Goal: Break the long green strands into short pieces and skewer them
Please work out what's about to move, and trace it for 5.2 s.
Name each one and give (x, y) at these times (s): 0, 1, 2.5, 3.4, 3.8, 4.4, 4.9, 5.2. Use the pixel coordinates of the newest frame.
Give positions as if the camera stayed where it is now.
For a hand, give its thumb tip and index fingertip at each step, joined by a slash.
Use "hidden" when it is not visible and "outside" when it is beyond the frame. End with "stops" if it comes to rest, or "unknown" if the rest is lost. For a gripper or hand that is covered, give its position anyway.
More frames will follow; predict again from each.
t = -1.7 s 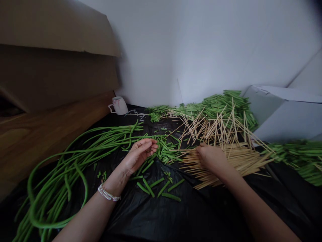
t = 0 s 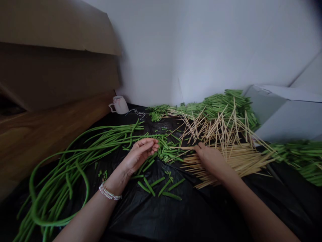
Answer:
thin bamboo skewer: (194, 149) (172, 168) (177, 158) (178, 160) (178, 157) (178, 159) (177, 160) (178, 162)
short green bean piece: hidden hidden (163, 149) (166, 151) (163, 151) (165, 150) (172, 157) (172, 159)
left hand: (154, 143)/(157, 142) (158, 152)/(156, 152) (164, 153)/(163, 148) (167, 156)/(166, 152) (164, 151)/(164, 151) (166, 153)/(165, 152) (172, 159)/(172, 159) (170, 156)/(169, 157)
right hand: (202, 152)/(198, 152) (173, 176)/(166, 173) (182, 162)/(173, 153) (183, 164)/(173, 154) (185, 162)/(176, 154) (182, 162)/(174, 158) (179, 163)/(172, 161) (180, 163)/(173, 161)

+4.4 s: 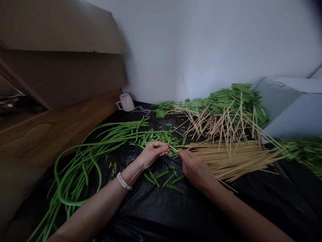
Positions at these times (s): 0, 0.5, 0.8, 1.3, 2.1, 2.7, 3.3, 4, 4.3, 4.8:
thin bamboo skewer: (181, 153) (180, 155) (181, 156) (182, 152) (183, 146) stops
short green bean piece: (168, 145) (175, 151) (175, 154) (177, 151) (180, 143) stops
left hand: (169, 147)/(169, 147) (175, 153)/(175, 153) (173, 151)/(173, 152) (163, 140)/(163, 141) (167, 141)/(170, 140) (167, 134)/(170, 134) (168, 135)/(172, 136) (169, 137)/(171, 139) (170, 138)/(171, 140) (167, 135)/(166, 135)
right hand: (185, 157)/(177, 153) (182, 157)/(176, 155) (183, 158)/(176, 155) (187, 155)/(180, 152) (188, 152)/(184, 147) (191, 152)/(183, 143) (191, 153)/(183, 143) (192, 156)/(182, 145) (191, 155)/(182, 146) (190, 154)/(182, 146)

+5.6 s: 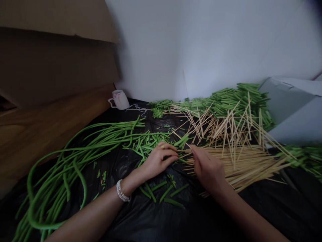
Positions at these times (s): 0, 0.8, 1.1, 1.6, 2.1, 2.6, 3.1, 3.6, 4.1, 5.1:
thin bamboo skewer: (189, 146) (184, 149) (182, 150) (181, 150) (181, 151) (181, 152) (181, 153) (182, 151) (187, 148) (182, 151)
short green bean piece: (184, 142) (179, 145) (177, 147) (177, 147) (177, 147) (176, 148) (176, 149) (178, 147) (182, 143) (177, 147)
short green bean piece: (181, 141) (177, 143) (175, 145) (175, 145) (175, 146) (174, 147) (174, 148) (176, 146) (180, 141) (175, 146)
short green bean piece: hidden (165, 136) (164, 137) (165, 136) (165, 136) (165, 137) (166, 138) (173, 144) (178, 140) (174, 144)
left hand: (178, 158)/(180, 158) (165, 140)/(165, 137) (165, 139)/(166, 136) (165, 141)/(165, 137) (165, 140)/(164, 137) (165, 141)/(164, 139) (166, 143)/(165, 141) (171, 146)/(171, 146) (165, 148)/(171, 144) (166, 140)/(168, 138)
right hand: (196, 155)/(189, 146) (193, 158)/(185, 149) (191, 159)/(183, 151) (191, 159)/(183, 151) (191, 160)/(183, 152) (190, 161)/(182, 153) (191, 162)/(182, 153) (192, 160)/(183, 151) (194, 156)/(187, 148) (191, 160)/(182, 151)

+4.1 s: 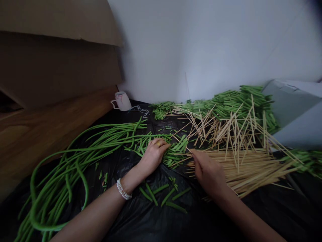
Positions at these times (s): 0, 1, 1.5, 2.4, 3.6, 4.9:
thin bamboo skewer: (189, 150) (185, 154) (185, 154) (184, 155) (189, 150) (185, 153)
short green bean piece: (185, 145) (180, 149) (180, 149) (179, 150) (184, 146) (180, 149)
short green bean piece: (183, 143) (178, 148) (178, 148) (178, 148) (182, 144) (178, 147)
short green bean piece: (181, 142) (176, 146) (176, 146) (176, 147) (181, 142) (177, 145)
short green bean piece: hidden (167, 140) (167, 139) (168, 140) (179, 140) (175, 144)
left hand: (167, 150)/(173, 146) (168, 142)/(170, 140) (167, 142)/(168, 140) (167, 144)/(167, 144) (170, 149)/(170, 149) (166, 141)/(167, 140)
right hand: (196, 159)/(189, 150) (194, 162)/(185, 154) (193, 163)/(185, 154) (193, 165)/(183, 155) (196, 159)/(189, 151) (193, 162)/(185, 154)

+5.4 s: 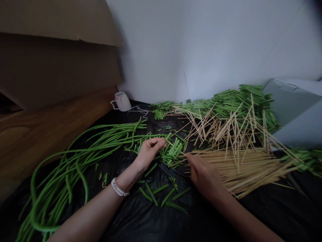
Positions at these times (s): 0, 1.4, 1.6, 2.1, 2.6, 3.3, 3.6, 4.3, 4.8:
short green bean piece: (168, 138) (170, 146) (173, 142) (175, 140) (174, 142) (172, 145) stops
left hand: (166, 141)/(167, 141) (172, 148)/(171, 150) (170, 145)/(170, 147) (174, 159)/(177, 157) (166, 141)/(166, 139) (166, 142)/(167, 139) (167, 143)/(167, 139) (166, 142)/(166, 142) (168, 144)/(167, 145)

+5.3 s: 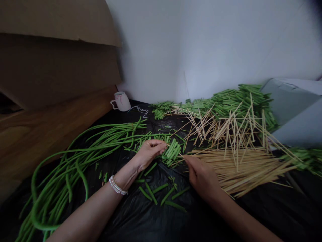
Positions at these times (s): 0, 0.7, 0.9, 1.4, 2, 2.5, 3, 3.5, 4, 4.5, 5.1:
thin bamboo skewer: (182, 156) (182, 155) (189, 149) (188, 151) (186, 151) (182, 154) (182, 155) (182, 155) (182, 154) (178, 139) (185, 127)
short green bean piece: (177, 152) (177, 151) (184, 145) (183, 146) (182, 146) (177, 151) (177, 151) (177, 152) (176, 150) (157, 130) (163, 111)
short green bean piece: (175, 151) (175, 149) (182, 143) (181, 144) (180, 144) (175, 149) (175, 150) (175, 150) (174, 148) (155, 129) (160, 110)
short green bean piece: (174, 149) (173, 148) (180, 141) (179, 143) (178, 143) (174, 148) (174, 149) (173, 149) (173, 147) (154, 128) (159, 108)
short green bean piece: (172, 148) (172, 147) (179, 140) (178, 141) (177, 142) (172, 146) (172, 147) (172, 147) (171, 145) (152, 126) (157, 107)
short green bean piece: (171, 147) (170, 145) (177, 139) (176, 140) (175, 140) (170, 145) (170, 146) (170, 146) (170, 144) (150, 126) (156, 106)
short green bean piece: (168, 142) (169, 144) (176, 137) (174, 139) (173, 139) (169, 144) (169, 145) (169, 145) (168, 142) (149, 125) (154, 105)
short green bean piece: hidden hidden hidden hidden (165, 140) (164, 140) (166, 141) (166, 141) (166, 141) (147, 124) (152, 103)
left hand: (168, 145)/(166, 145) (170, 146)/(169, 148) (170, 147)/(170, 149) (171, 159)/(172, 158) (165, 143)/(165, 141) (165, 142)/(165, 140) (166, 144)/(166, 142) (167, 145)/(166, 145) (170, 148)/(170, 150) (153, 130)/(153, 130) (142, 124)/(150, 126)
right hand: (189, 164)/(181, 157) (190, 162)/(182, 155) (195, 157)/(188, 150) (193, 158)/(187, 151) (192, 159)/(186, 152) (189, 162)/(181, 154) (189, 163)/(181, 155) (189, 163)/(181, 156) (190, 162)/(181, 154) (202, 155)/(192, 145) (208, 148)/(201, 143)

